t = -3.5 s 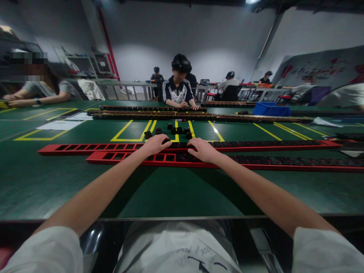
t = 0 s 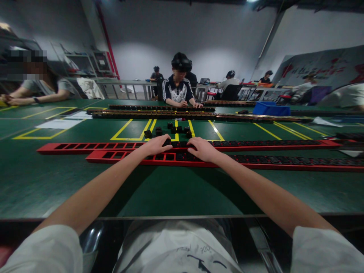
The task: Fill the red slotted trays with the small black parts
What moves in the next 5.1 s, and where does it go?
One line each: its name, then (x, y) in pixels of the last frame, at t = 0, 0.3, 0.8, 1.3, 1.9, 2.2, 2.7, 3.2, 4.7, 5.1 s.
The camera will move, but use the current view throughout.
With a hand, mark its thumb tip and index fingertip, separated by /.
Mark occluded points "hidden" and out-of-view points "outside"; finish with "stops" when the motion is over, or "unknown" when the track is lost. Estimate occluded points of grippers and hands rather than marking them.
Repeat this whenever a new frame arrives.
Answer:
left hand: (172, 146)/(171, 141) (172, 146)/(171, 141) (168, 142)/(171, 141) (167, 142)/(171, 141) (167, 143)/(171, 141) (167, 140)/(170, 141) (167, 138)/(170, 141) (172, 147)/(170, 140) (168, 141)/(170, 142) (168, 141)/(171, 141)

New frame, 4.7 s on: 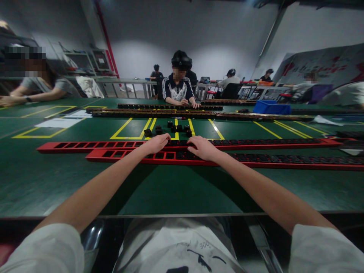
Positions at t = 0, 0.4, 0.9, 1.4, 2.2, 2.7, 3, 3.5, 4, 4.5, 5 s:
small black part: (148, 133) (148, 133) (148, 133) (148, 133) (148, 133) (151, 132) (153, 131) (159, 132) (161, 135) stops
left hand: (168, 140)/(170, 141) (168, 140)/(171, 140) (167, 139)/(169, 141) (167, 139)/(169, 141) (167, 139)/(170, 141) (157, 136)/(159, 136) (156, 136)/(158, 134) (157, 135)/(161, 130) (162, 137)/(166, 133) (161, 136)/(167, 133) (162, 138)/(164, 130)

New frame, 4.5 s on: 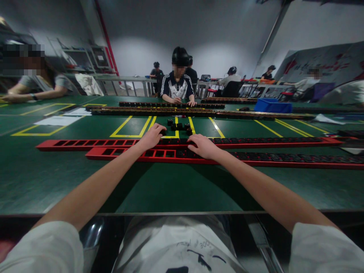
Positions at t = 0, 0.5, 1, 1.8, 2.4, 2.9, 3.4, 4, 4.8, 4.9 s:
small black part: (163, 133) (162, 132) (161, 132) (161, 131) (161, 131) (160, 132) (160, 135) (161, 139) stops
left hand: (161, 134)/(167, 131) (162, 136)/(164, 128) (163, 135)/(162, 128) (164, 135)/(164, 127) (163, 135)/(162, 127) (163, 133)/(163, 130) (164, 133)/(162, 137) stops

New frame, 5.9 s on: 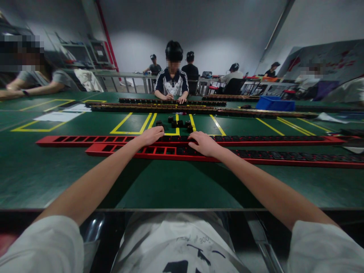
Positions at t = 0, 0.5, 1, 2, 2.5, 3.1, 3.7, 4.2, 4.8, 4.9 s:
left hand: (164, 133)/(162, 136) (163, 133)/(162, 135) (162, 134)/(161, 136) (165, 136)/(163, 140) (166, 136)/(163, 140) (165, 137)/(163, 140) (165, 137)/(163, 140) (169, 143)/(165, 137) stops

